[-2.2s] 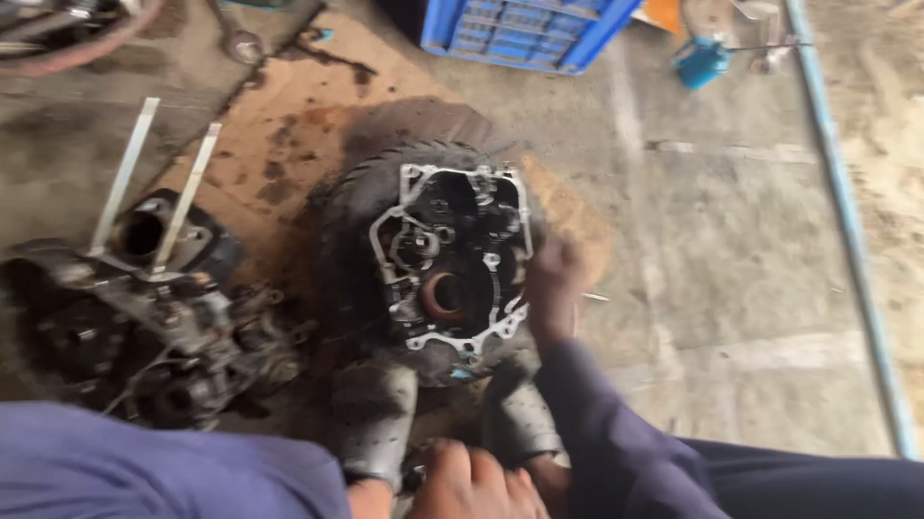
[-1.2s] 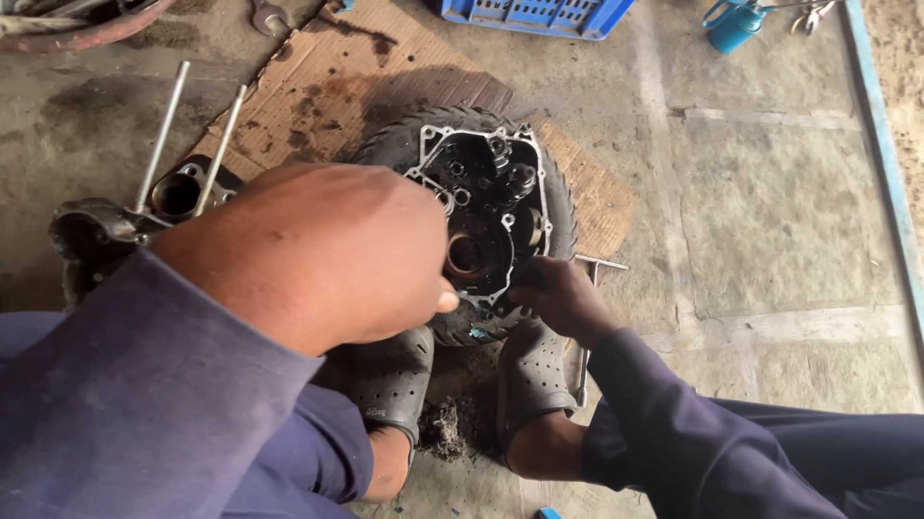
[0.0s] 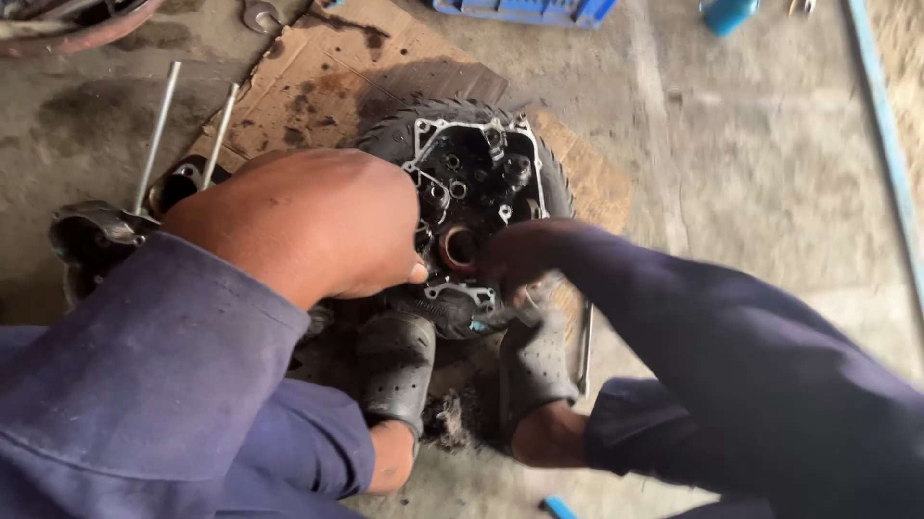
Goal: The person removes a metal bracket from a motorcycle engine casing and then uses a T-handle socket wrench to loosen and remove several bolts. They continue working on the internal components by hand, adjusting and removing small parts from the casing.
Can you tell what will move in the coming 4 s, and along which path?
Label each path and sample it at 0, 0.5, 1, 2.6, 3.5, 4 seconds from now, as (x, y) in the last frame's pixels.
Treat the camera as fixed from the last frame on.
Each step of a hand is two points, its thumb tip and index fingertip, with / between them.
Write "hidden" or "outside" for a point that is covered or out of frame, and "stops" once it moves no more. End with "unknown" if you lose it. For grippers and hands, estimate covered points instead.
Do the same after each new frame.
left hand: (432, 269)/(380, 247) (441, 266)/(409, 238) (437, 246)/(406, 225) (292, 5)/outside (279, 136)/(259, 113) (345, 71)/(308, 31)
right hand: (503, 283)/(489, 269) (490, 269)/(483, 260) (511, 242)/(512, 231) (408, 183)/(424, 182) (408, 209)/(429, 225) (440, 163)/(449, 153)

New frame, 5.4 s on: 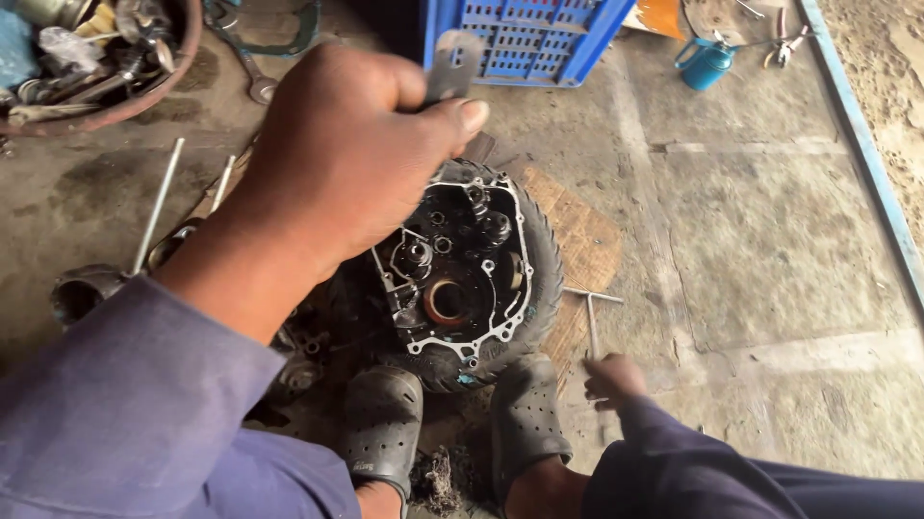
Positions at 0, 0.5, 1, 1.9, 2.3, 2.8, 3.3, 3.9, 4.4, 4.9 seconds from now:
flat metal bracket: (452, 75) (422, 62) (379, 54) (374, 64) (360, 78) (357, 156) (421, 124) (502, 322) stops
T-handle socket wrench: (596, 360) (658, 274) (555, 309) (547, 324) (553, 320) (567, 317) (569, 375) (657, 344) (651, 349) (614, 359)
left hand: (473, 112)/(442, 156) (449, 103)/(398, 168) (413, 93)/(389, 141) (411, 81)/(357, 136) (400, 93)/(363, 134) (394, 93)/(389, 112) (458, 136)/(438, 130) (511, 338)/(498, 329) (505, 339)/(503, 322) (504, 341)/(502, 322)
right hand: (584, 363)/(590, 380) (645, 320)/(653, 281) (555, 346)/(559, 305) (550, 353)/(553, 313) (547, 352)/(550, 313) (560, 346)/(566, 313) (571, 413)/(577, 368) (658, 376)/(662, 336) (656, 370)/(657, 340) (627, 384)/(624, 340)

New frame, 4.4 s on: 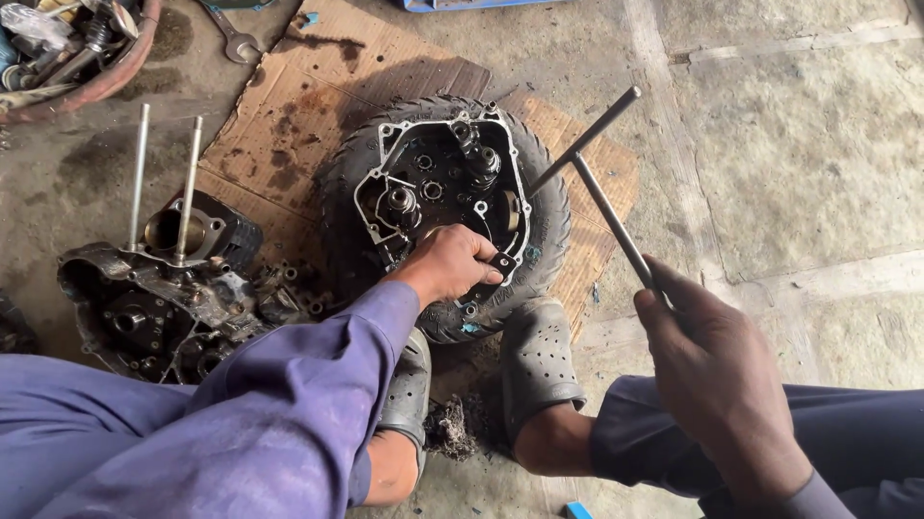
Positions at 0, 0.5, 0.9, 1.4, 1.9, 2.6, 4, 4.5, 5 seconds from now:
flat metal bracket: (498, 265) (499, 267) (498, 264) (495, 271) (478, 248) (478, 256) (466, 267) (463, 263) (449, 274)
T-handle socket wrench: (650, 281) (610, 294) (624, 278) (614, 316) (706, 219) (627, 222) (614, 245) (600, 215) (603, 210)
left hand: (498, 280)/(497, 263) (498, 282)/(497, 263) (491, 275)/(491, 266) (495, 280)/(492, 265) (480, 264)/(469, 268) (484, 269)/(474, 272) (476, 271)/(466, 276) (469, 271)/(454, 280) (460, 279)/(455, 272)
right hand: (644, 301)/(651, 270) (613, 318)/(615, 272) (624, 313)/(611, 285) (612, 309)/(595, 291) (698, 247)/(685, 208) (619, 239)/(606, 221) (597, 256)/(575, 240) (580, 230)/(561, 208) (565, 227)/(554, 205)

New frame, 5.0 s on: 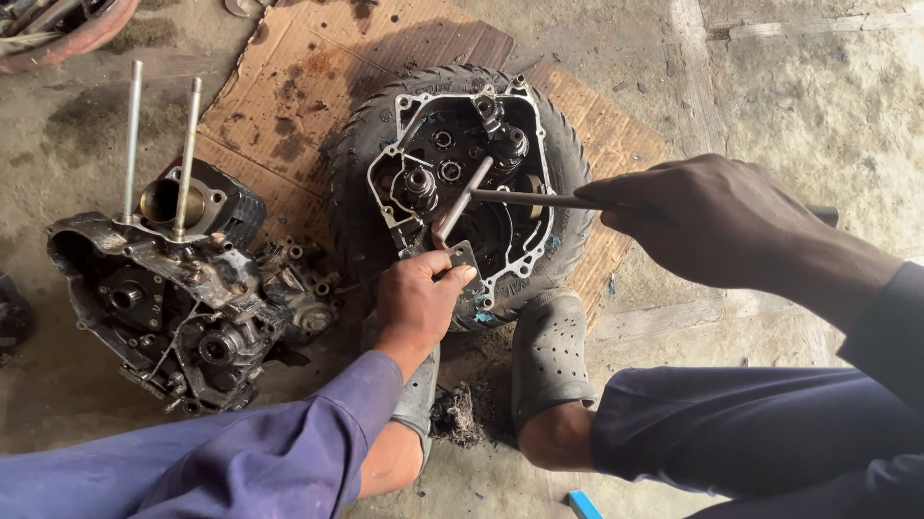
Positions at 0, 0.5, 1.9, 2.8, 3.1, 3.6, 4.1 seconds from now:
T-handle socket wrench: (635, 206) (572, 194) (564, 161) (579, 190) (575, 182) (575, 184) (587, 195)
left hand: (473, 270)/(468, 262) (460, 275)/(458, 278) (460, 279)/(454, 285) (462, 277)/(461, 285) (462, 277)/(460, 279) stops
right hand: (594, 223)/(580, 198) (572, 199)/(546, 202) (546, 181)/(524, 182) (558, 197)/(537, 198) (562, 195)/(543, 192) (565, 198)/(547, 196) (565, 208)/(546, 209)

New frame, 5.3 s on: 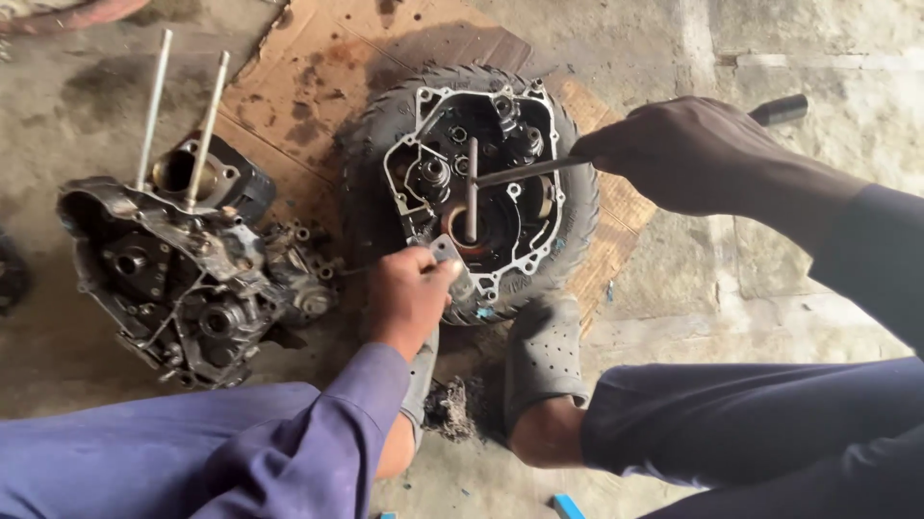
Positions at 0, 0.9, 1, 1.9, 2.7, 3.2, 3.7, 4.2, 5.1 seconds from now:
flat metal bracket: (446, 257) (502, 245) (506, 246) (533, 259) (525, 257) (523, 252) (528, 254) (517, 253) (517, 246)
T-handle socket wrench: (621, 148) (631, 160) (636, 158) (650, 332) (616, 340) (620, 324) (606, 340) (620, 316) (620, 304)
left hand: (472, 276)/(461, 286) (501, 248)/(489, 244) (505, 248)/(495, 235) (521, 274)/(530, 253) (515, 268)/(523, 245) (515, 267)/(519, 244) (518, 268)/(525, 246) (508, 266)/(511, 243) (513, 260)/(514, 239)
right hand: (603, 162)/(584, 156) (604, 169)/(588, 166) (610, 172)/(593, 166) (642, 350)/(645, 324) (602, 355)/(603, 335) (610, 337)/(614, 317) (601, 340)/(604, 325) (608, 332)/(608, 312) (618, 316)/(620, 293)

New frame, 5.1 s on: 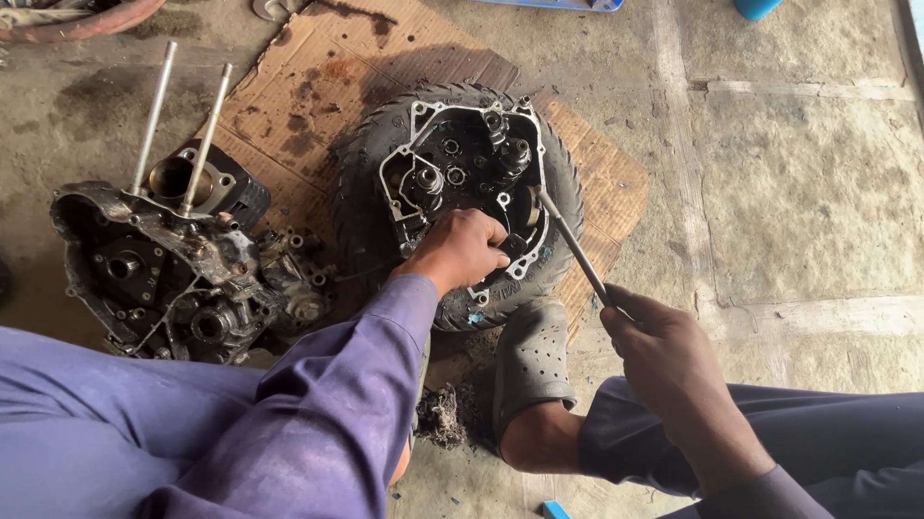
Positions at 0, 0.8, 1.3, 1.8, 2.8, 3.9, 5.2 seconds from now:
flat metal bracket: (510, 249) (494, 248) (465, 253) (452, 262) (447, 280) (448, 277) (441, 280)
T-handle socket wrench: (609, 303) (595, 332) (629, 264) (623, 256) (517, 213) (500, 232) (534, 249)
left hand: (506, 262)/(506, 242) (499, 256)/(493, 247) (477, 270)/(465, 274) (457, 264)/(452, 277) (459, 285)/(458, 294) (460, 285)/(460, 299) (451, 286)/(454, 297)
right hand: (609, 313)/(609, 293) (582, 332)/(576, 313) (628, 274)/(617, 247) (585, 268)/(608, 228) (498, 224)/(487, 211) (511, 241)/(450, 211) (533, 257)/(493, 251)

